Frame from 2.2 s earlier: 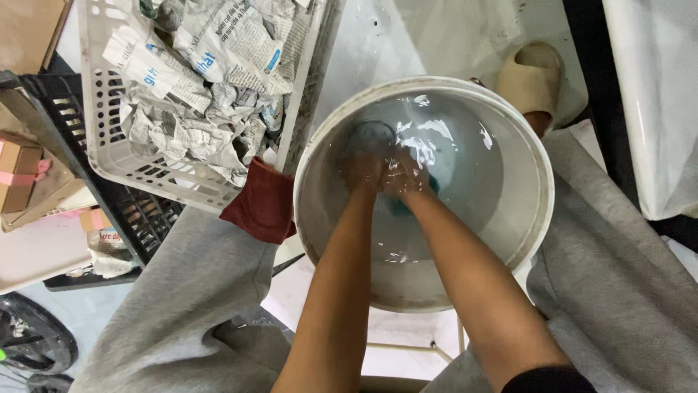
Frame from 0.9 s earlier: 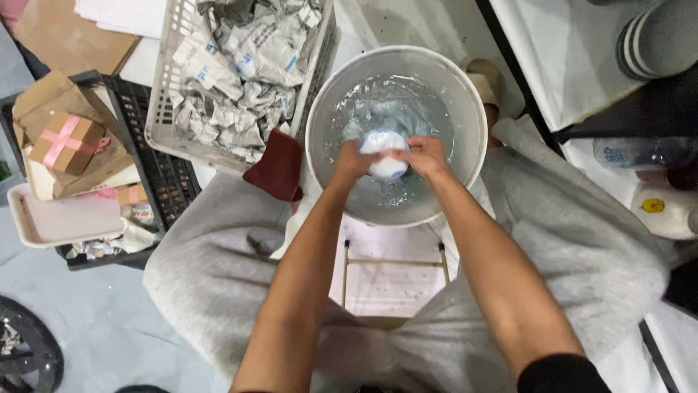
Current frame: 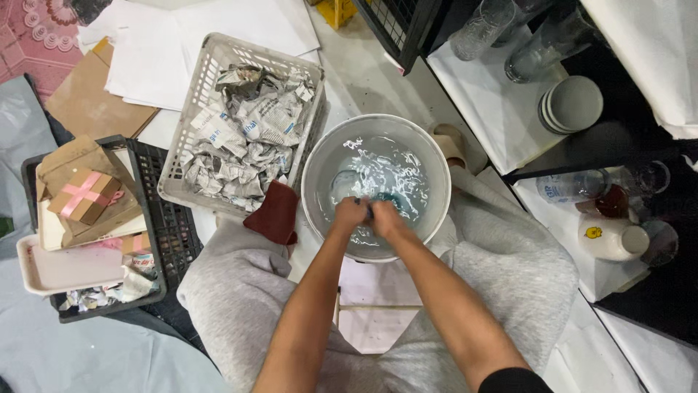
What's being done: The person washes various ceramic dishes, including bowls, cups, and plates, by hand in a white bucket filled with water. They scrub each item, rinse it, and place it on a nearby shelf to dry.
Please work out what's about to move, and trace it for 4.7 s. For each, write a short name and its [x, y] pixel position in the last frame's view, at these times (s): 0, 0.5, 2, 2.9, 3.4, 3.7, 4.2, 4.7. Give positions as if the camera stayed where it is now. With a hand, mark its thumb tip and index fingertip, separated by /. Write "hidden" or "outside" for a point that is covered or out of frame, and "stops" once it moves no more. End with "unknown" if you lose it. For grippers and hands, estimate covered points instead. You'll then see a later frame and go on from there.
blue and white patterned ceramic bowl: [366, 210] [366, 217] [382, 218] [364, 211] [371, 226] [371, 222] stops
left hand: [366, 198]/[359, 207] [363, 206]/[357, 209] [383, 227]/[385, 214] [363, 189]/[350, 190] [371, 211]/[358, 210] [363, 207]/[357, 206] [372, 221]/[350, 203] [371, 215]/[360, 205]
right hand: [362, 223]/[367, 216] [357, 227]/[361, 209] [389, 202]/[399, 187] [366, 210]/[362, 202] [370, 233]/[367, 219] [365, 231]/[373, 231] [363, 242]/[379, 193] [373, 212]/[377, 211]

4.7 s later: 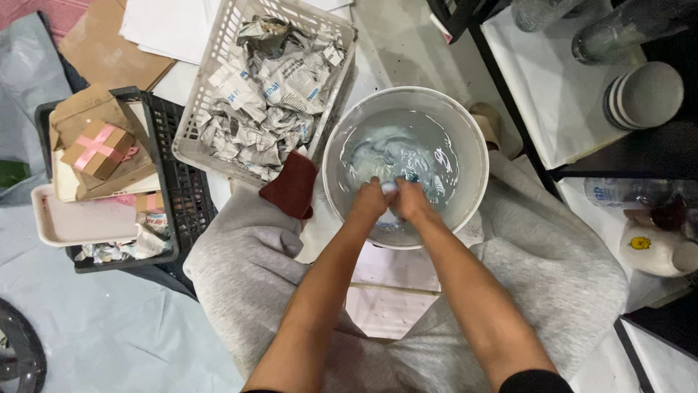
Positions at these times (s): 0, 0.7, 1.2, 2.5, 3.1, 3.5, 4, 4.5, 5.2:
blue and white patterned ceramic bowl: [388, 201] [389, 186] [379, 179] [382, 177] [390, 175] [383, 191] [399, 161] [412, 141] [446, 174]
left hand: [387, 196]/[376, 184] [392, 197]/[374, 190] [371, 169]/[373, 165] [377, 163]/[363, 171] [373, 175]/[374, 161] [371, 188]/[373, 183] [386, 166]/[402, 145] [391, 149]/[406, 131] [414, 168]/[419, 162]
right hand: [391, 194]/[395, 192] [398, 192]/[409, 178] [387, 198]/[393, 177] [390, 197]/[389, 159] [400, 187]/[410, 147] [387, 197]/[394, 173] [404, 170]/[405, 147] [427, 150]/[422, 119] [466, 147]/[465, 129]

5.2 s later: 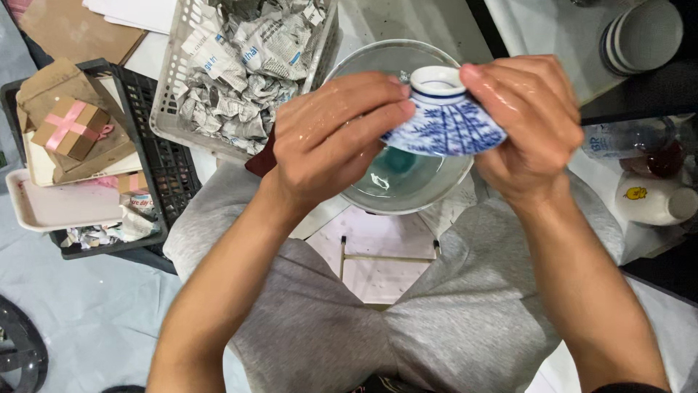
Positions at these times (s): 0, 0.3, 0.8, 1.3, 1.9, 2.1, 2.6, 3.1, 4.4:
blue and white patterned ceramic bowl: [441, 118] [426, 78] [394, 105] [391, 104] [405, 96] [397, 109] [404, 116] [388, 119] [631, 44]
left hand: [404, 113]/[408, 101] [376, 93]/[383, 76] [372, 98]/[367, 88] [376, 112]/[365, 97] [374, 106]/[365, 73] [378, 116]/[370, 83] [374, 139]/[365, 97] [363, 115]/[358, 114] [601, 43]/[594, 46]
right hand: [463, 88]/[460, 62] [461, 87]/[455, 58] [411, 104]/[411, 101] [403, 105]/[411, 107] [417, 105]/[410, 86] [417, 119]/[410, 105] [416, 126]/[412, 108] [398, 110]/[416, 92] [386, 178]/[391, 170]

